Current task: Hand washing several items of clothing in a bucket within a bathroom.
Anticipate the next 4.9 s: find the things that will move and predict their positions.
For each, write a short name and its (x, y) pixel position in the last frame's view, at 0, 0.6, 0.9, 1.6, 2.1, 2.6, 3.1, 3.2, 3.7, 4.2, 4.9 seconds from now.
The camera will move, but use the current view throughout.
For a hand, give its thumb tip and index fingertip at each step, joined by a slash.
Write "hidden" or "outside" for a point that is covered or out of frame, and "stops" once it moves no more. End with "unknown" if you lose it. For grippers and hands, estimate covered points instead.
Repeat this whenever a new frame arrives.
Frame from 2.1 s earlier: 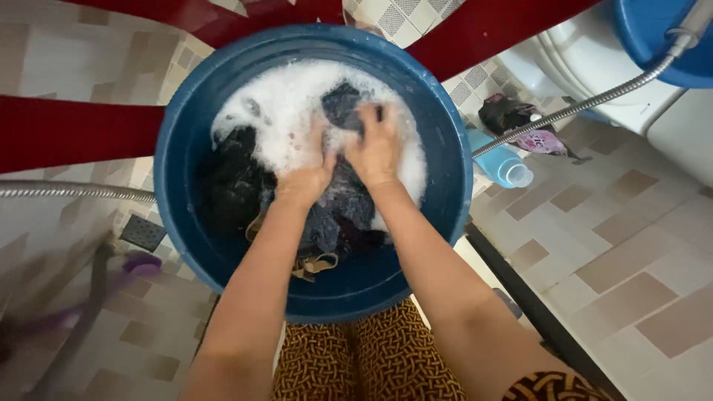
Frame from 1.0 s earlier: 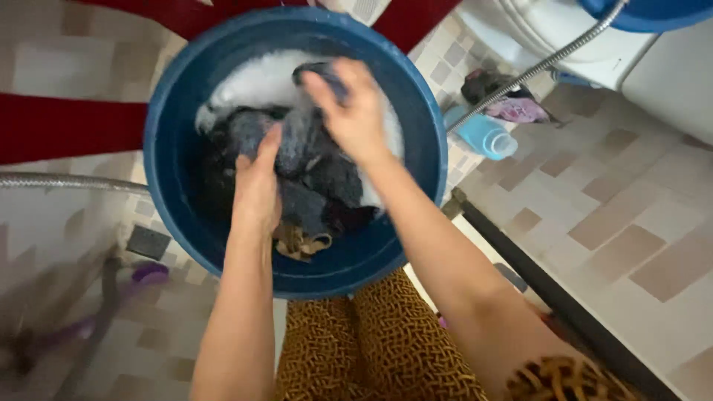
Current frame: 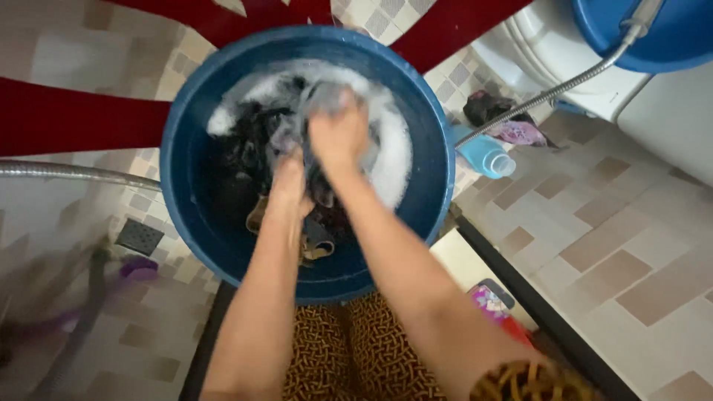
blue-grey patterned underwear: (317, 123) (307, 132) (360, 145) (336, 178) (304, 136) (322, 164) (333, 134) (334, 134) (358, 180) (347, 190) (356, 166)
left hand: (298, 132)/(318, 135) (342, 156)/(314, 152) (367, 222)/(343, 204) (325, 155)/(320, 148) (302, 153)/(313, 161) (303, 154)/(297, 173) (323, 157)/(314, 130) (318, 155)/(314, 148) (399, 243)/(398, 229) (258, 164)/(307, 148) (354, 162)/(384, 151)
right hand: (312, 117)/(325, 100) (340, 122)/(349, 117) (390, 77)/(358, 74) (334, 131)/(344, 114) (321, 124)/(325, 108) (365, 95)/(372, 109) (342, 146)/(347, 115) (342, 147)/(347, 121) (341, 170)/(351, 122) (375, 206)/(371, 161) (368, 80)/(337, 56)

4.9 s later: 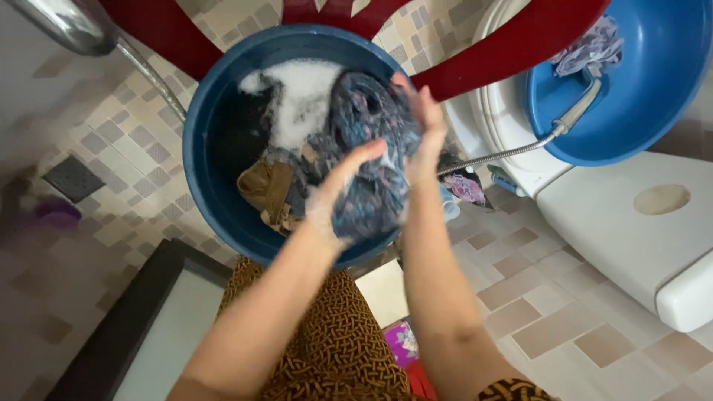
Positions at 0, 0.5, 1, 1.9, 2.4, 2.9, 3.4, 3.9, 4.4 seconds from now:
blue-grey patterned underwear: (370, 156) (377, 180) (342, 139) (423, 203) (372, 173) (371, 157) (652, 119) (581, 66) (581, 66)
tan bra: (267, 192) (267, 192) (267, 192) (267, 192) (267, 192) (267, 192) (267, 192) (267, 192) (275, 220)
blue-grey patterned underwear: (306, 178) (306, 178) (306, 178) (306, 178) (306, 178) (306, 178) (306, 178) (372, 199) (305, 196)
left hand: (379, 147)/(393, 152) (348, 191)/(392, 175) (363, 153)/(334, 145) (396, 211)/(442, 250) (395, 208)/(386, 207) (379, 194)/(349, 163) (347, 182)/(337, 132) (362, 223)/(362, 201) (279, 216)/(272, 204)
right hand: (413, 90)/(387, 66) (402, 147)/(382, 84) (321, 108)/(339, 86) (474, 126)/(414, 108) (350, 131)/(362, 133) (389, 115)/(393, 123) outside/(691, 137) (383, 193)/(364, 161) (336, 186)/(325, 153)

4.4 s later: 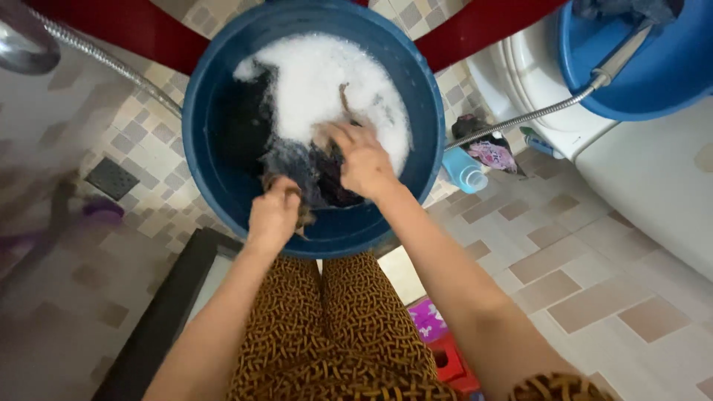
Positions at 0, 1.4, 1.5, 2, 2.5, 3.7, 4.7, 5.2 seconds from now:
tan bra: (292, 200) (340, 50) (339, 61) (328, 106) (317, 97) hidden (322, 108) (324, 84)
blue-grey patterned underwear: (314, 173) (369, 107) stops
left hand: (296, 196)/(289, 185) (278, 72)/(287, 42) (321, 72)/(317, 40) (331, 110)/(319, 89) (319, 111)/(346, 109) (324, 118)/(314, 110) (308, 91)/(337, 99) (324, 109)/(332, 115)
right hand: (352, 160)/(336, 126) (391, 87)/(379, 35) (363, 80)/(352, 35) (342, 108)/(346, 71) (306, 122)/(328, 99) (341, 117)/(348, 101) (297, 124)/(321, 111) (326, 102)/(334, 101)

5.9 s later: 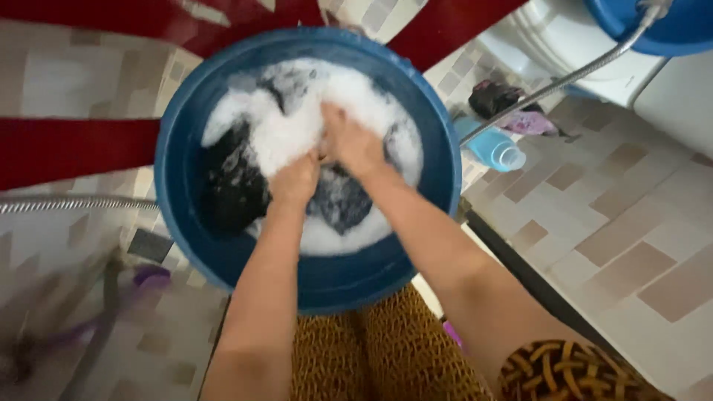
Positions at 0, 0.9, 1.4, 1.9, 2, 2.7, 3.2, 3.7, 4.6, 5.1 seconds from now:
tan bra: (324, 154) (316, 152) (294, 128) (288, 134) (275, 131) (297, 122) (321, 159) (284, 156) (275, 83) (251, 137)
left hand: (314, 152)/(305, 147) (320, 191)/(312, 171) (318, 167)/(310, 154) (304, 161)/(312, 161) (293, 151)/(303, 148) (261, 129)/(285, 120) (298, 139)/(311, 136) (263, 172)/(286, 151) (299, 127)/(288, 112) (275, 137)/(284, 139)
right hand: (328, 139)/(329, 98) (322, 136)/(318, 110) (334, 127)/(328, 108) (298, 102)/(297, 104) (288, 116)/(289, 117) (310, 135)/(308, 106) (306, 101)/(304, 96) (263, 181)/(260, 170) (329, 146)/(330, 133) (256, 186)/(245, 179)

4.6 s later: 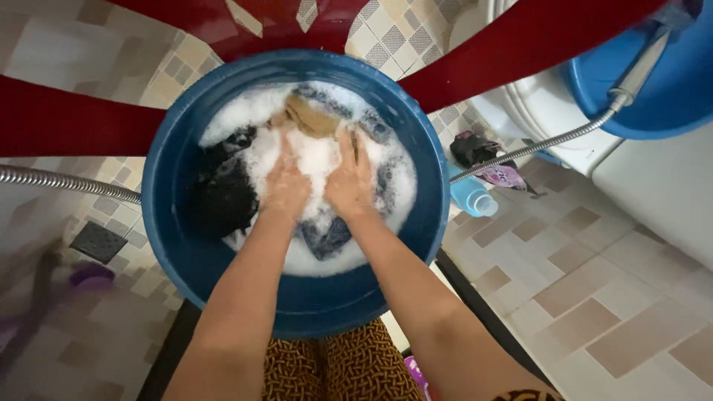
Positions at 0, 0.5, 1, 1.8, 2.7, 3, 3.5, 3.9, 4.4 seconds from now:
tan bra: (312, 120) (286, 166) (278, 232) (285, 257) stops
blue-grey patterned underwear: (326, 236) (326, 236) (335, 184) (275, 175) (291, 175) (296, 183) (304, 185) (304, 196) (301, 231)
left hand: (308, 154)/(299, 138) (282, 160)/(289, 162) (268, 240)/(246, 222) (262, 170)/(281, 167) (307, 202)/(276, 190) (269, 172)/(297, 166) (285, 171)/(304, 173) (297, 223)/(258, 200) (231, 285)/(229, 271)
right hand: (331, 176)/(334, 163) (261, 207)/(252, 199) (331, 181)/(351, 140) (301, 173)/(310, 151) (336, 171)/(339, 154) (278, 225)/(281, 196) (295, 227)/(308, 196) (342, 188)/(351, 171) (391, 260)/(401, 246)

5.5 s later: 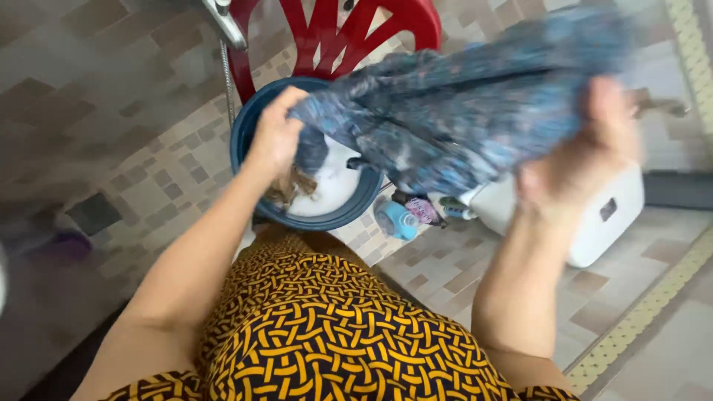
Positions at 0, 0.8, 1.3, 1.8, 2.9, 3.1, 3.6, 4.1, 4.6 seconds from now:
blue-grey patterned underwear: (457, 111) (343, 150) (325, 138) (345, 152) (340, 121) (349, 119) (337, 142) (331, 146) (363, 147)
left hand: (307, 119)/(316, 104) (380, 120)/(377, 118) (353, 106)/(347, 107) (306, 107)/(311, 110) (351, 122)/(351, 127) (372, 115)/(369, 112) (365, 141)/(363, 104) (276, 180)/(268, 165) (333, 130)/(337, 110)
right hand: (593, 95)/(594, 82) (365, 149)/(369, 144) (358, 148)/(361, 147) (404, 152)/(401, 158) (389, 137)/(394, 130) (399, 138)/(405, 132) (344, 134)/(323, 132) (386, 124)/(382, 116) (416, 160)/(408, 144)

